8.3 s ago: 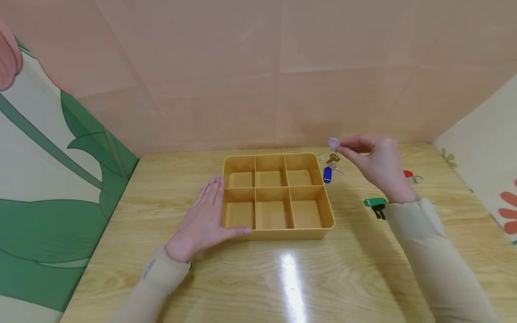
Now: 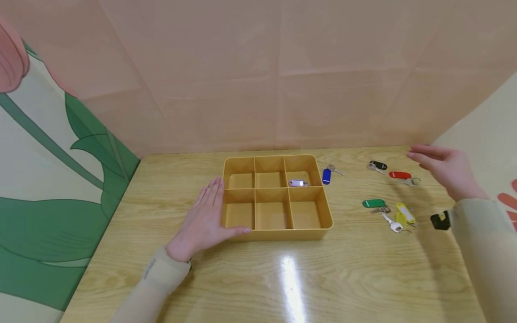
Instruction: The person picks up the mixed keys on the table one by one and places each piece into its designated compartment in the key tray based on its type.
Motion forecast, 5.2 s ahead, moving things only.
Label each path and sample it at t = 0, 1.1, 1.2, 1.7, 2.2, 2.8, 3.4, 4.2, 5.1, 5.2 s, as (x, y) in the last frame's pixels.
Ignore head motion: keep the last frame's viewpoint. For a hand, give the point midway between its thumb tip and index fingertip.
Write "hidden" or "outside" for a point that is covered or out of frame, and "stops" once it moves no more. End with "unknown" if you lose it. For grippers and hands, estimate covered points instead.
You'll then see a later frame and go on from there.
right hand: (419, 152) (412, 162) (413, 164) (409, 171) (406, 175) (404, 177) (409, 172) (411, 167) stops

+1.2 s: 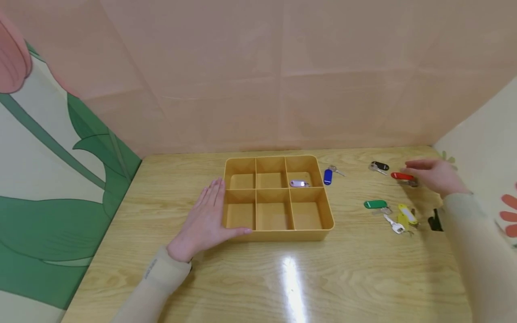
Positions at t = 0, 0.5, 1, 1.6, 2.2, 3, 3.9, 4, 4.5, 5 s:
key with red tag: (405, 178) (401, 179) (400, 180) (401, 181) (404, 180) (406, 176) (403, 175) (403, 174) (402, 171) (399, 169)
right hand: (415, 165) (411, 172) (408, 175) (406, 178) (411, 173) (414, 168) (413, 167) (413, 167) (412, 165) (410, 162)

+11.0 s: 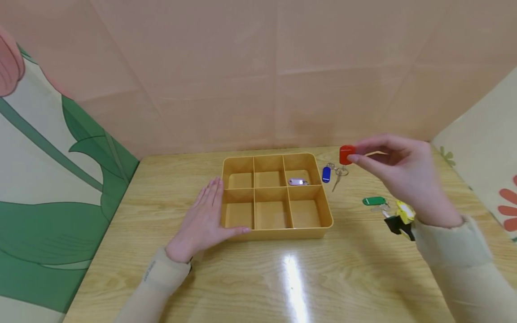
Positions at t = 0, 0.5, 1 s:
key with red tag: (345, 161) (335, 170) (322, 185)
right hand: (365, 157) (352, 166) (337, 179)

